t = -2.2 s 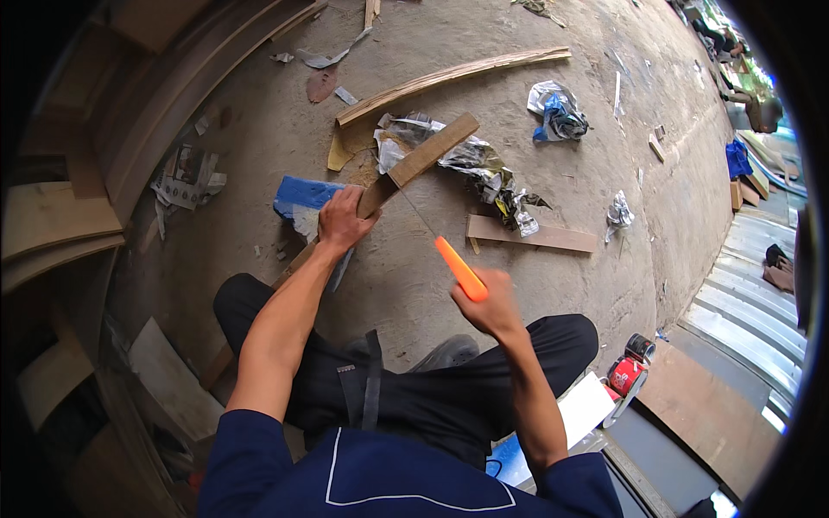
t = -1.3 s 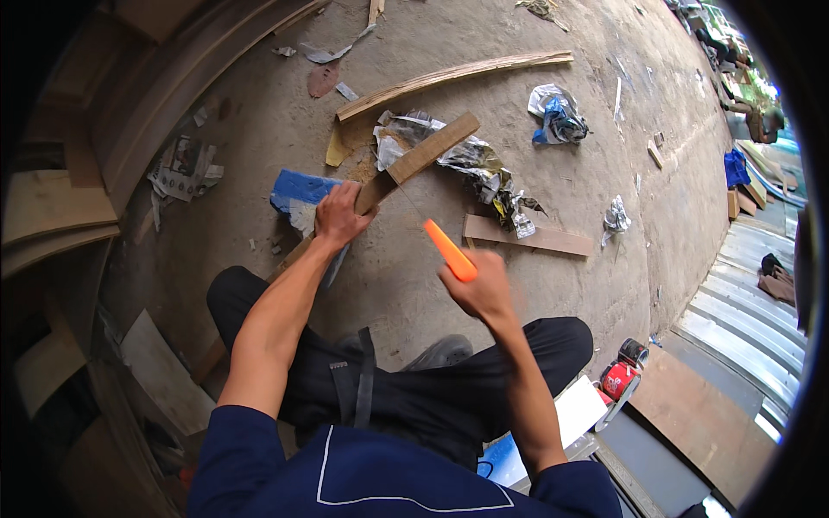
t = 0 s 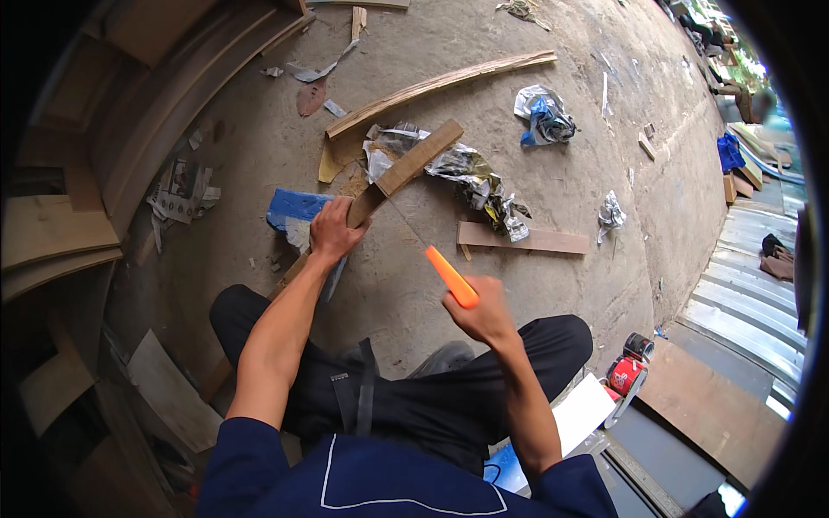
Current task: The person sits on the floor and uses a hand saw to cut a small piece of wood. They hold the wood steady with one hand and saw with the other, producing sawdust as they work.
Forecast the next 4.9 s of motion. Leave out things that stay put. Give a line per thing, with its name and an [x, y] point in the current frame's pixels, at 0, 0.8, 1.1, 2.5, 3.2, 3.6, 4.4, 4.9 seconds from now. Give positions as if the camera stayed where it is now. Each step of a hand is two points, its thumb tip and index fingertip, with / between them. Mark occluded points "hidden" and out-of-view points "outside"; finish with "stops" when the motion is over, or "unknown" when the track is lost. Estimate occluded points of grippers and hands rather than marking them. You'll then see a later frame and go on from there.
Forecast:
hand saw with orange handle: [433, 253] [438, 247] [419, 222] [446, 162] [499, 239] [496, 234] [484, 234] [440, 254]
long brown wooden batten: [367, 202] [366, 196] [373, 196] [373, 172] [385, 159] [360, 171] [362, 198] [381, 191]
left hand: [370, 221]/[355, 203] [368, 214]/[351, 198] [372, 217]/[356, 200] [364, 209]/[345, 186] [373, 206]/[379, 175] [364, 200]/[337, 172] [368, 216]/[351, 191] [393, 203]/[364, 181]
right hand: [440, 289]/[454, 292] [450, 289]/[462, 292] [428, 260]/[443, 263] [460, 215]/[467, 215] [505, 279]/[506, 277] [501, 276]/[504, 278] [498, 283]/[499, 285] [459, 297]/[462, 294]

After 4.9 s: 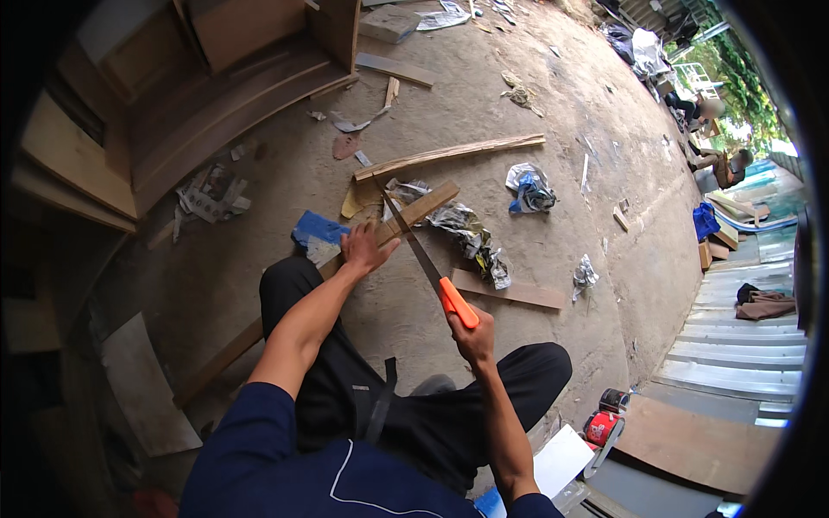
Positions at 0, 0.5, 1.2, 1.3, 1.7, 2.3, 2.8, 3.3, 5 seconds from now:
hand saw with orange handle: [435, 277] [465, 282] [449, 255] [445, 255] [448, 247] [451, 270] [444, 261] [441, 261] [438, 297]
long brown wooden batten: [386, 232] [388, 235] [366, 242] [371, 237] [378, 228] [380, 222] [397, 233] [394, 233] [387, 237]
left hand: [395, 243]/[372, 222] [384, 217]/[380, 224] [358, 209]/[358, 224] [371, 219]/[364, 226] [385, 242]/[363, 228] [384, 239]/[370, 216] [396, 250]/[388, 225] [391, 248]/[385, 227] [382, 242]/[367, 235]
right hand: [449, 314]/[451, 314] [472, 319]/[474, 321] [457, 291]/[459, 294] [456, 292]/[458, 295] [457, 285]/[458, 287] [462, 308]/[464, 312] [463, 299]/[463, 306] [460, 300]/[460, 307] [451, 332]/[454, 333]

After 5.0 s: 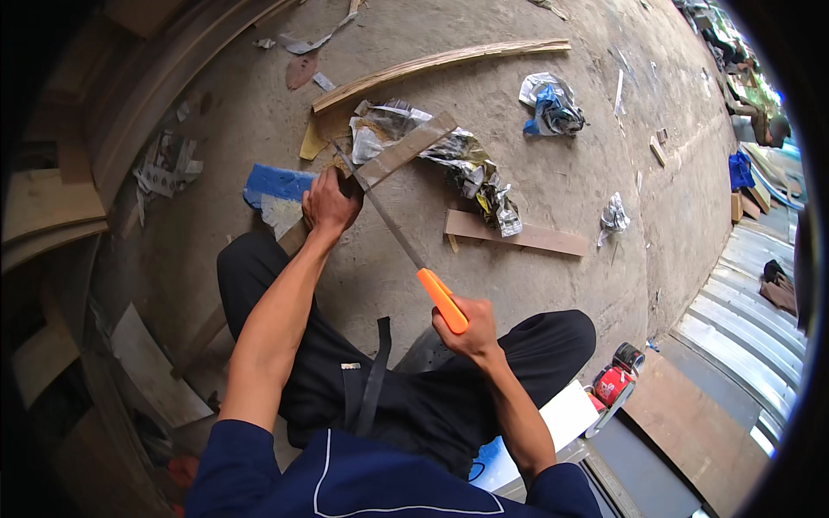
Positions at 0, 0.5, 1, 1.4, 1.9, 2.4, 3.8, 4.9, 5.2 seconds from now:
hand saw with orange handle: [420, 267] [429, 277] [429, 259] [423, 263] [428, 258] [438, 264] [438, 270] [417, 227] [412, 223]
left hand: [357, 186]/[338, 179] [359, 195]/[339, 183] [361, 202]/[338, 182] [359, 199]/[340, 184] [365, 187]/[347, 172] [366, 176]/[351, 170] stops
right hand: [436, 315]/[439, 314] [440, 315]/[444, 316] [445, 296]/[451, 300] [433, 303]/[440, 306] [440, 299]/[445, 303] [447, 307]/[452, 311] [448, 307]/[451, 307] [426, 262]/[430, 265] [421, 259]/[426, 260]

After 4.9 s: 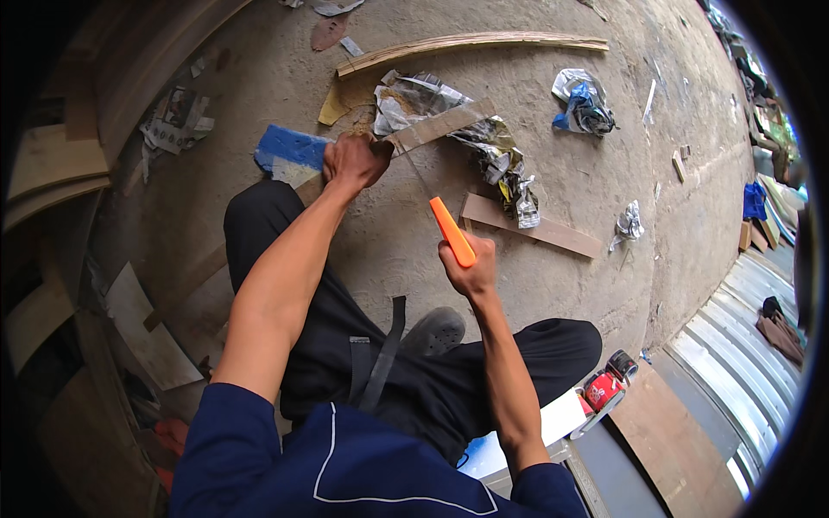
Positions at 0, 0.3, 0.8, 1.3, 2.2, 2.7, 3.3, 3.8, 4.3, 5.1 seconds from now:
hand saw with orange handle: [438, 207] [433, 202] [432, 206] [428, 206] [472, 269] [438, 199] [437, 214] [432, 200] [455, 211] [452, 241]
left hand: [391, 144]/[372, 148] [388, 144]/[369, 145] [388, 143]/[370, 146] [388, 143]/[369, 148] [388, 141]/[366, 143] [388, 142]/[371, 145] [384, 142]/[364, 146] [387, 140]/[367, 146] [387, 138]/[367, 143] [379, 169]/[361, 142]
right hand: [443, 245]/[447, 248] [438, 241]/[443, 243] [437, 246]/[441, 247] [434, 247]/[438, 249] [483, 314]/[484, 317] [444, 238]/[450, 241] [445, 255]/[449, 258] [440, 241]/[446, 244] [468, 254]/[474, 259] [457, 283]/[460, 286]

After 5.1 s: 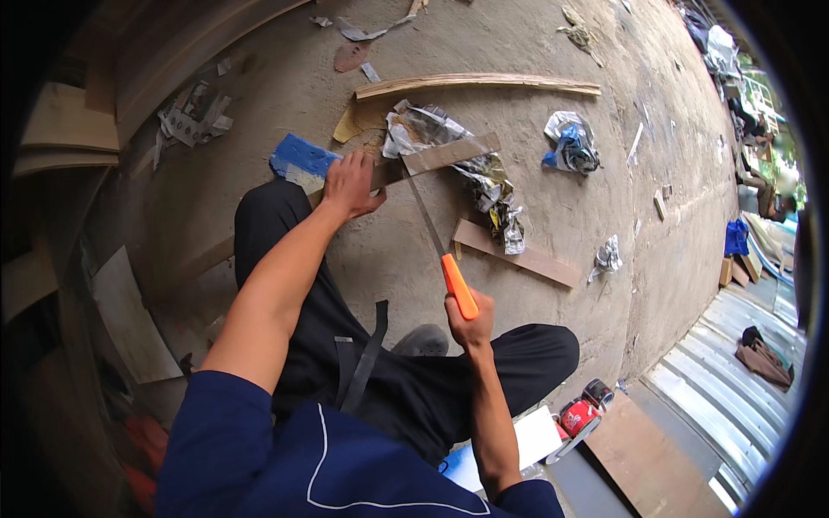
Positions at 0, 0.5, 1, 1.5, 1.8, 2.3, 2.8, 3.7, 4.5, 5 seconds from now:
hand saw with orange handle: [446, 258] [441, 253] [449, 256] [442, 232] [447, 244] [443, 231] [439, 220] [434, 223] [443, 237] [437, 234]
right hand: [448, 295]/[450, 299] [446, 293]/[448, 297] [454, 296]/[456, 298] [453, 273]/[455, 279] [452, 278]/[457, 284] [450, 270]/[456, 279] [448, 263]/[457, 270] [445, 264]/[452, 271] [451, 277]/[456, 287] [447, 279]/[452, 285]

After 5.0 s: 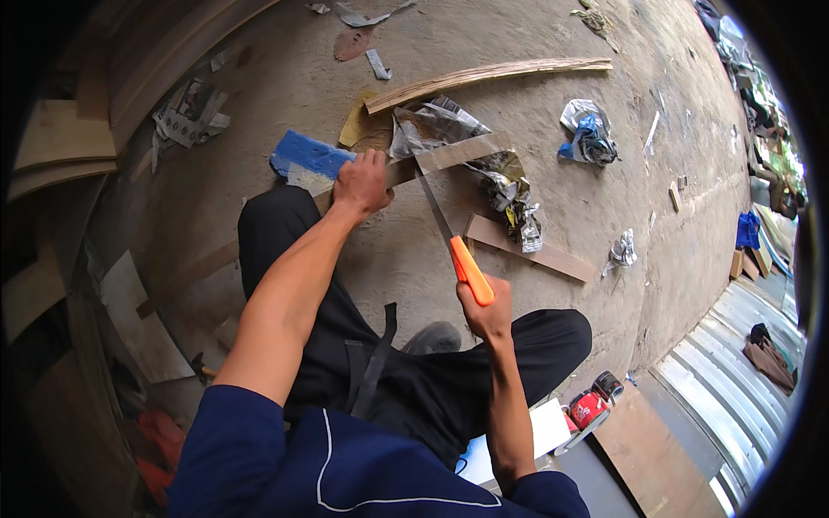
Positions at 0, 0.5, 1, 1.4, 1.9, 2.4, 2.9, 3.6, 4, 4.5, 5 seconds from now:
hand saw with orange handle: [452, 238] [451, 231] [436, 201] [463, 249] [445, 216] [444, 216] [446, 234] [451, 236] [451, 249] [437, 221] [442, 212]
right hand: [462, 285]/[467, 291] [455, 269]/[460, 274] [440, 238]/[447, 246] [469, 291]/[471, 296] [446, 257]/[451, 261] [449, 258]/[455, 265] [447, 277]/[454, 284] [454, 276]/[457, 280] [455, 289]/[460, 294] [438, 266]/[446, 272] [442, 251]/[449, 260]

